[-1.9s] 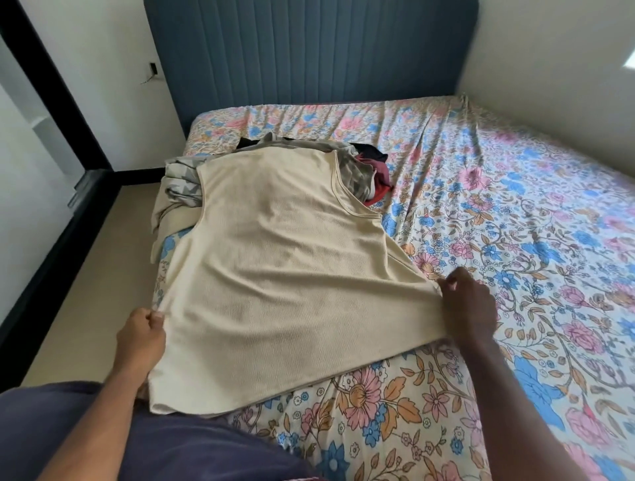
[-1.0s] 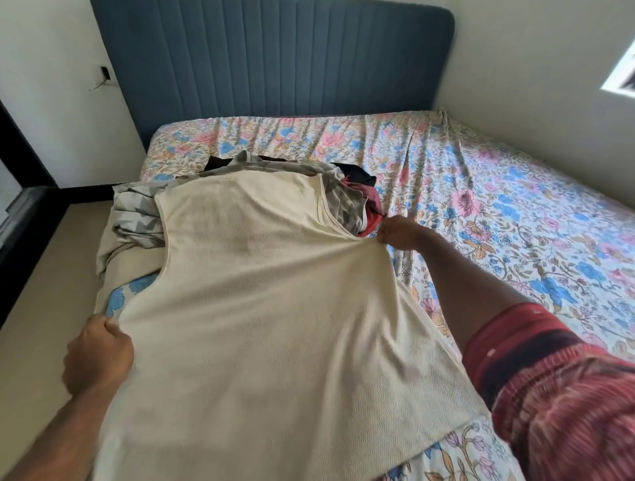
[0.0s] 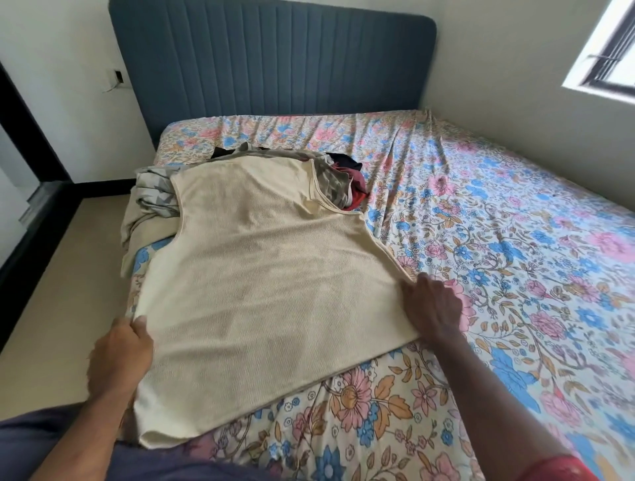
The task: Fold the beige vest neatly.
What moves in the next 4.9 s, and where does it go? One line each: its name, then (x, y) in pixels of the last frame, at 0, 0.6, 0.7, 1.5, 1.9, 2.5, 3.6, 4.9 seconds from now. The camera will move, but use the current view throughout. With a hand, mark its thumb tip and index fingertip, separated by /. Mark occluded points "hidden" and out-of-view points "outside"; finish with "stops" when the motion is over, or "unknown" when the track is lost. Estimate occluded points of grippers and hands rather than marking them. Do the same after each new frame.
beige vest: (268, 283) (266, 272) (267, 275) (298, 271) (298, 279) (316, 282) (314, 269) (271, 232)
left hand: (141, 320)/(133, 337) (175, 376)/(147, 373) (169, 378)/(152, 372) (252, 340)/(242, 299) (296, 333)/(284, 317) (328, 255)/(332, 249) (326, 216)/(335, 213) (279, 240)/(273, 237)
right hand: (407, 278)/(423, 290) (197, 270)/(194, 267) (146, 272)/(150, 268) (235, 241)/(231, 230) (269, 279)/(264, 250) (386, 272)/(400, 266) (391, 294)/(395, 279) (287, 161)/(299, 171)

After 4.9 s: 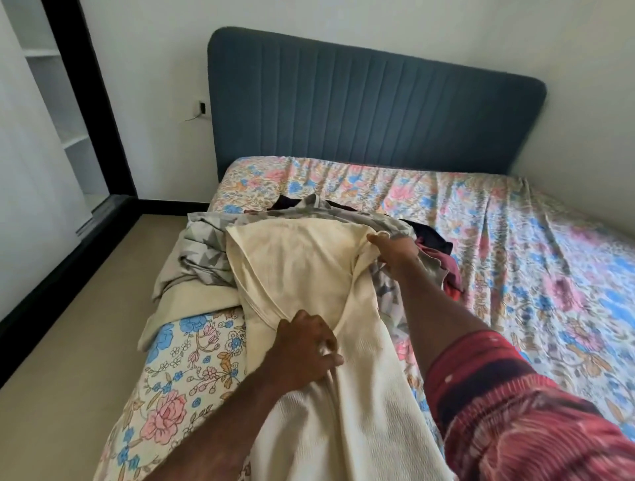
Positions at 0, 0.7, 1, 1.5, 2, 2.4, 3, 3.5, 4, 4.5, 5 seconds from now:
beige vest: (332, 332) (332, 382) (335, 429) (336, 444) (323, 417) (320, 374) (313, 365) (314, 387) (323, 419) (321, 414) (322, 422)
left hand: (345, 357)/(336, 347) (314, 408)/(318, 370) outside/(325, 449) outside outside (255, 431)/(245, 474) (243, 408)/(247, 435) (234, 435)/(255, 432) (229, 441)/outside (215, 440)/(204, 424) outside
right hand: (367, 235)/(379, 250) (362, 331)/(353, 317) outside/(344, 460) outside outside (418, 401)/(419, 414) (427, 412)/(430, 401) (433, 457)/(443, 430) (424, 433)/(432, 466) (425, 459)/(439, 439) outside

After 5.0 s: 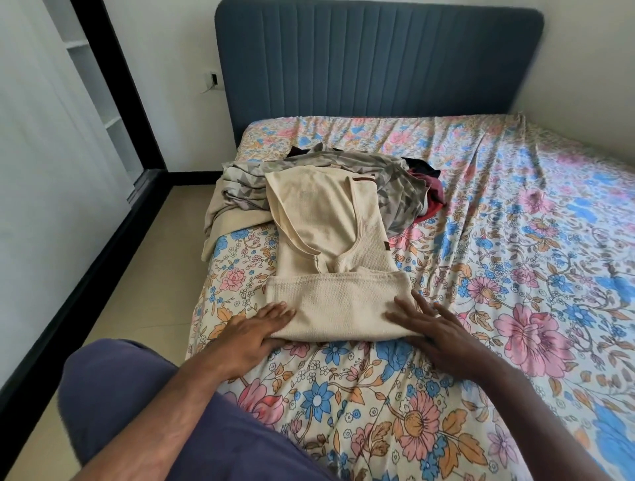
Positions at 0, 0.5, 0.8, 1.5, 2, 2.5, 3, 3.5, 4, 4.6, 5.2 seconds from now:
beige vest: (332, 263) (334, 292) (334, 286) (334, 264) (336, 260) (330, 198) (307, 300) (308, 305) (309, 302) (317, 310) (327, 304)
left hand: (287, 343)/(296, 304) (261, 337)/(270, 345) (267, 273)/(274, 275) (289, 221)/(257, 229) (298, 218)/(290, 206) (271, 194)/(277, 187) (203, 282)/(202, 288) (243, 266)/(234, 280) (238, 282)/(233, 306) (252, 276)/(241, 307) (272, 332)/(271, 313)
right hand: (408, 339)/(387, 313) (419, 322)/(411, 333) (395, 265)/(398, 277) (372, 220)/(383, 240) (383, 227)/(385, 225) (370, 250)/(366, 232) (304, 336)/(305, 322) (331, 264)/(342, 271) (320, 257)/(335, 264) (339, 284)/(349, 294) (358, 252)/(363, 250)

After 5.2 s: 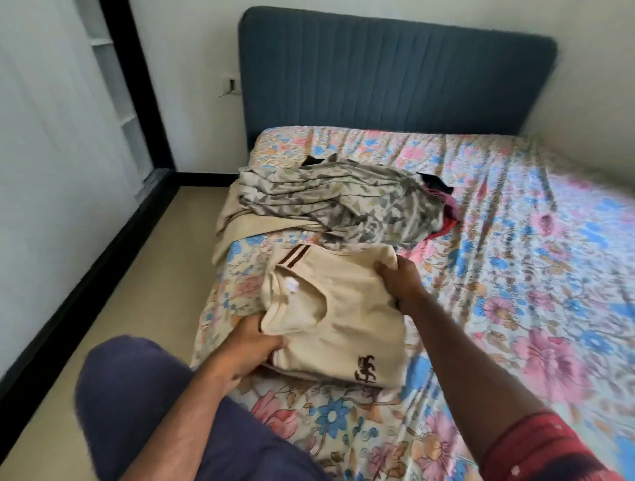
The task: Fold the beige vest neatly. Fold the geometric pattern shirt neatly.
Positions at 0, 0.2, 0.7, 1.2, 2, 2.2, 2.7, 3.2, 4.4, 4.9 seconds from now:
beige vest: (339, 315) (392, 309) (562, 379) (571, 367) (591, 374) (568, 375) stops
grey geometric pattern shirt: (345, 198) (345, 198) (345, 198) (345, 198) (345, 198) (345, 198) (338, 203) (335, 231) (308, 292) (299, 295)
left hand: (287, 342)/(286, 323) (341, 319)/(336, 299) (518, 341)/(495, 316) (501, 335)/(483, 321) (479, 324)/(460, 319) (421, 282)/(405, 287) (329, 259)/(327, 267) (332, 289)/(328, 269) (312, 309)/(324, 301) (348, 297)/(354, 297)
right hand: (374, 264)/(377, 263) (463, 276)/(464, 272) outside (563, 386)/(590, 388) (507, 360)/(524, 363) (447, 307)/(458, 310) (354, 258)/(354, 245) (344, 314)/(348, 320) (348, 306)/(351, 305) (362, 320)/(354, 315)

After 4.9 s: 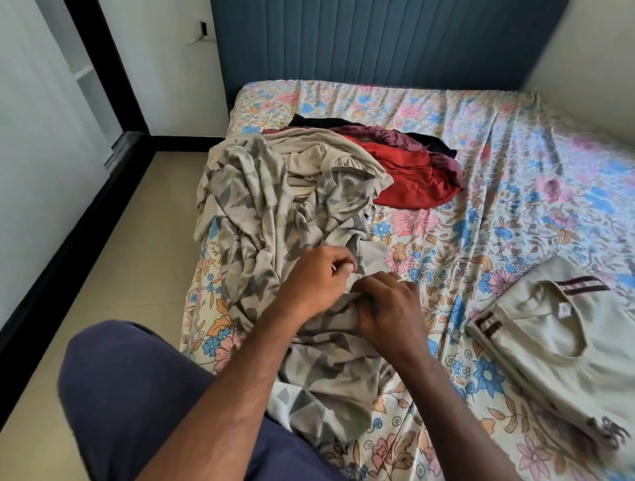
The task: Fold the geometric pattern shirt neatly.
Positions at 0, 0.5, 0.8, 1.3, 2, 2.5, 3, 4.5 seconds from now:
left hand: (348, 277)/(355, 278) (348, 297)/(348, 296) (345, 295)/(347, 297) (353, 295)/(347, 296) (343, 288)/(347, 297) (347, 288)/(347, 307) (357, 303)/(352, 298) (360, 296)/(362, 291)
right hand: (364, 303)/(355, 297) (359, 307)/(355, 302) (357, 303)/(353, 298) (357, 303)/(345, 291) (348, 299)/(347, 293) (356, 300)/(352, 304) (357, 293)/(351, 298) (373, 298)/(372, 299)

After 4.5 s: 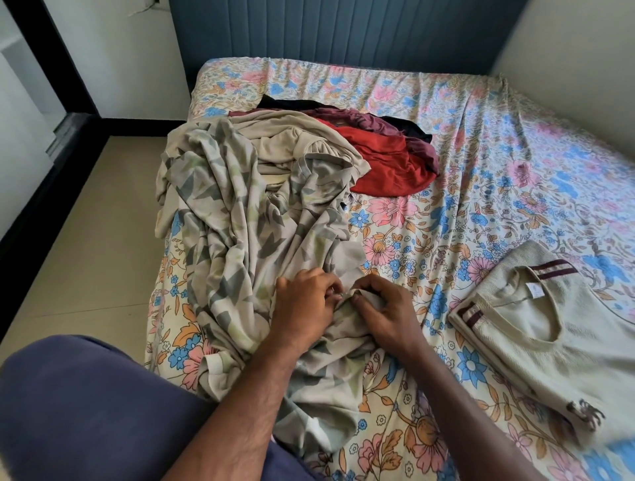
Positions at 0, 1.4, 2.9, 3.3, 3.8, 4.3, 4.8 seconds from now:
left hand: (341, 292)/(343, 287) (342, 293)/(344, 285) (339, 281)/(341, 283) (331, 276)/(335, 283) (357, 283)/(350, 289) (337, 292)/(341, 284) (290, 276)/(293, 288)
right hand: (355, 295)/(354, 295) (350, 299)/(341, 290) (347, 292)/(345, 291) (346, 292)/(342, 293) (351, 290)/(338, 293) (354, 285)/(348, 285) (350, 302)/(348, 287)

